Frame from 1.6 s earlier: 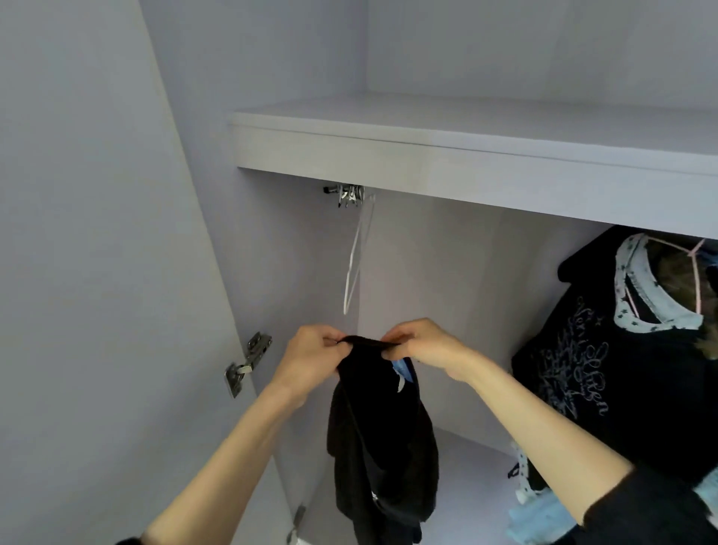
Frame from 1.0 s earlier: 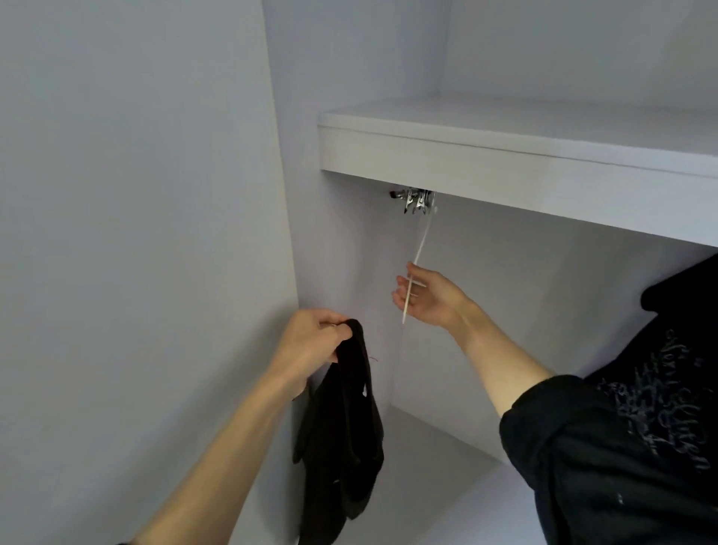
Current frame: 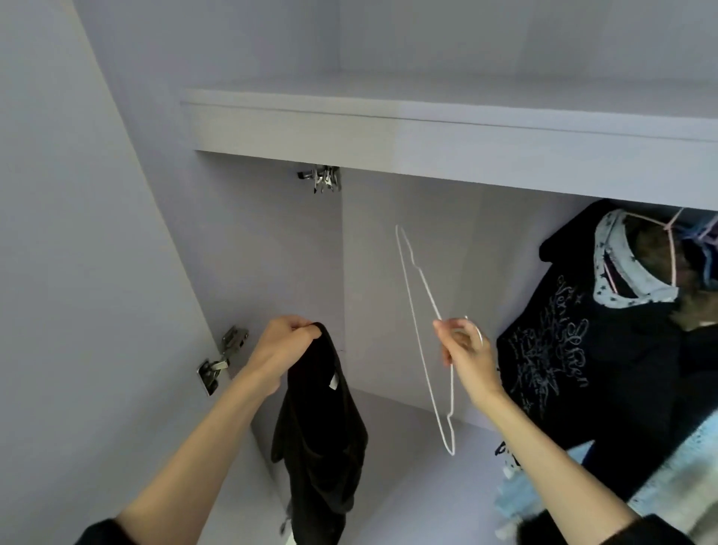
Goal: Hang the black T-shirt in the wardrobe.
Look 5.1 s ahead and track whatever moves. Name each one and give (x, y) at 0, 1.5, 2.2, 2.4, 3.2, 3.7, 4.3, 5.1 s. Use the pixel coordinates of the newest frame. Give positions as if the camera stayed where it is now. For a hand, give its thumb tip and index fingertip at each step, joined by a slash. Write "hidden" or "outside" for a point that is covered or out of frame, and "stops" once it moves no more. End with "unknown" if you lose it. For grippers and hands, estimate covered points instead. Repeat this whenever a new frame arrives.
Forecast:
black T-shirt: (321, 436) (361, 424) (370, 409) (361, 400) (408, 426) (413, 440) (405, 420) (450, 455)
white wire hanger: (432, 331) (445, 363) (433, 323) (431, 304) (372, 302) (414, 311) (473, 313) (506, 346)
left hand: (316, 329)/(322, 331) (377, 317)/(385, 314) (381, 303)/(388, 295) (377, 289)/(381, 280) (315, 321)/(326, 317) (352, 323)/(364, 311) (327, 327)/(330, 307) (399, 340)/(404, 336)
right hand: (439, 323)/(443, 337) (436, 308)/(438, 354) (408, 371)/(410, 368) (407, 423)/(412, 392) (526, 373)/(548, 385) (487, 378)/(483, 378) (498, 321)/(488, 333) (531, 358)/(522, 368)

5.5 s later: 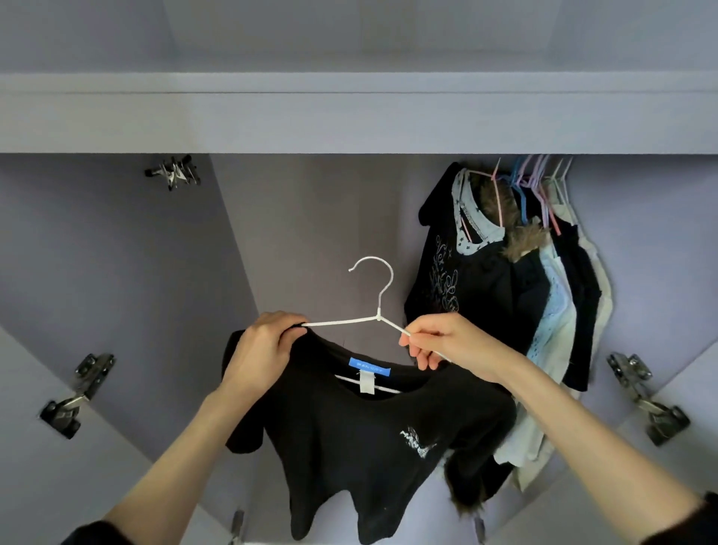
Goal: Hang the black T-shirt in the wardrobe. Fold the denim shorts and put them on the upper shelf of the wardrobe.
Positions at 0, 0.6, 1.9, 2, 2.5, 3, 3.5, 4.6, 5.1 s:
black T-shirt: (359, 436) (433, 386) (444, 321) (444, 321) (444, 321) hidden hidden hidden hidden
white wire hanger: (378, 324) (420, 264) (477, 189) (477, 189) (477, 189) hidden hidden hidden hidden
left hand: (298, 328)/(305, 320) (318, 230)/(368, 163) (352, 262)/(387, 194) (378, 292)/(406, 236) outside unknown
right hand: (411, 339)/(400, 347) (419, 298)/(405, 280) (502, 248)/(496, 226) (518, 271)/(509, 249) outside unknown

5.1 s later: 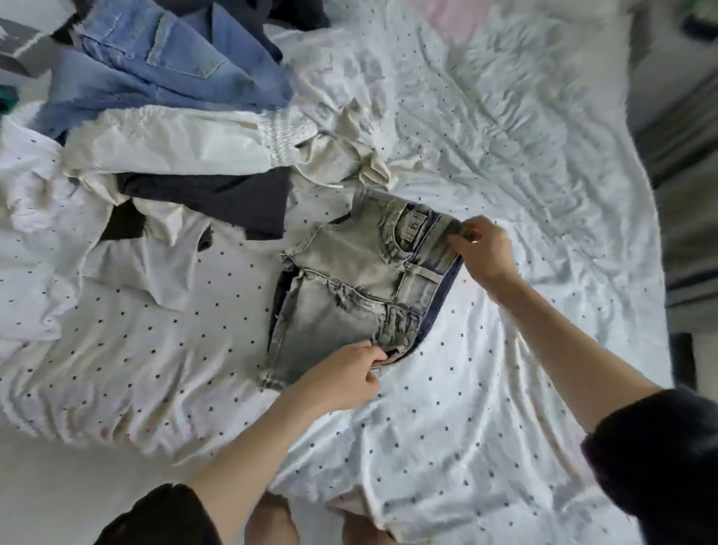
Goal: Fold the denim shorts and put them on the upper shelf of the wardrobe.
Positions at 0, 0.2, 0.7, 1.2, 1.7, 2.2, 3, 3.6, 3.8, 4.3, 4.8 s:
faded gray denim shorts: (359, 287) (400, 295) (393, 296) (400, 312) (432, 269) (424, 264) (413, 276) (432, 270) (428, 266) (432, 259) (444, 267)
left hand: (374, 366)/(387, 344) (445, 391)/(444, 379) (325, 416)/(382, 368) (354, 368)/(373, 369) (423, 224)/(427, 214) (423, 262)/(427, 250) (367, 304)/(405, 283) (410, 248)/(417, 237) (413, 244)/(414, 218) (406, 263)/(436, 223) (394, 263)/(428, 248)
right hand: (453, 237)/(456, 230) (501, 246)/(505, 228) (424, 391)/(433, 396) (431, 423)/(439, 433) (522, 271)/(500, 286) (493, 274)/(498, 274) (429, 357)/(436, 318) (476, 297)/(486, 270) (423, 297)/(432, 273) (428, 284)/(443, 244) (473, 294)/(475, 273)

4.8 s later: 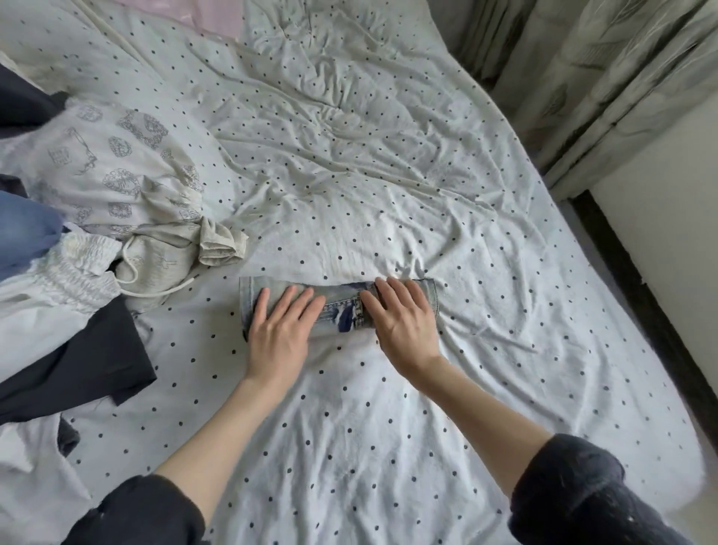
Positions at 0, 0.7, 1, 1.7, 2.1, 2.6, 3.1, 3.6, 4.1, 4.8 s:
faded gray denim shorts: (340, 307) outside hidden hidden hidden hidden hidden hidden hidden hidden
left hand: (288, 333)/(313, 298) outside unknown

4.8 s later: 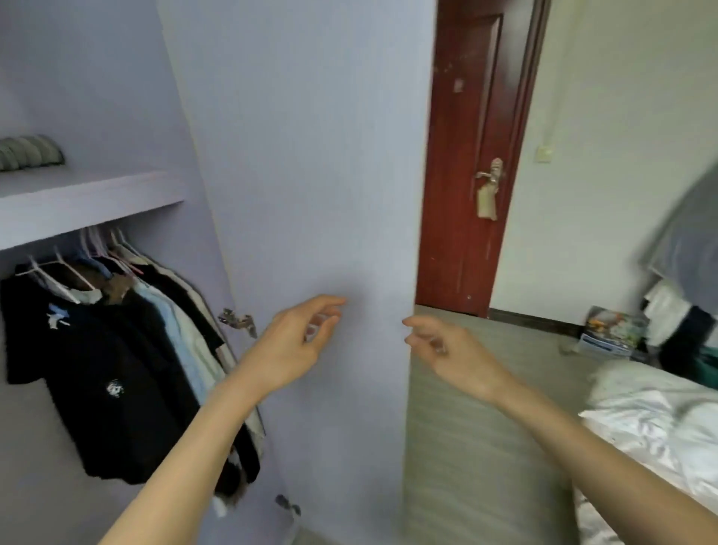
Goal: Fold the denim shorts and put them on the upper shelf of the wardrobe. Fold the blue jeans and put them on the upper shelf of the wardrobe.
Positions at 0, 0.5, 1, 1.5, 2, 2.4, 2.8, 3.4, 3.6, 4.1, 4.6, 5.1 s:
left hand: (332, 317)/(348, 301) outside outside outside outside outside outside outside outside outside outside outside
right hand: (406, 337)/(393, 320) outside outside outside outside outside outside outside outside outside outside outside

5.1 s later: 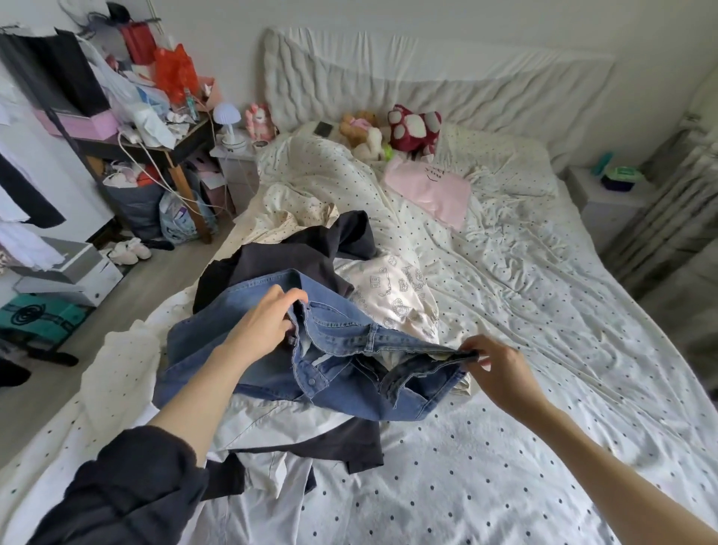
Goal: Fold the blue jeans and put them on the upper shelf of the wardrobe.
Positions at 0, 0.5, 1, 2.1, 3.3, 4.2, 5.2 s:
blue jeans: (320, 351) (387, 326) hidden outside (578, 373) (605, 491) (596, 542)
left hand: (288, 318)/(308, 300) (325, 217)/(307, 207) unknown
right hand: (466, 360)/(458, 352) (592, 266)/(592, 258) unknown

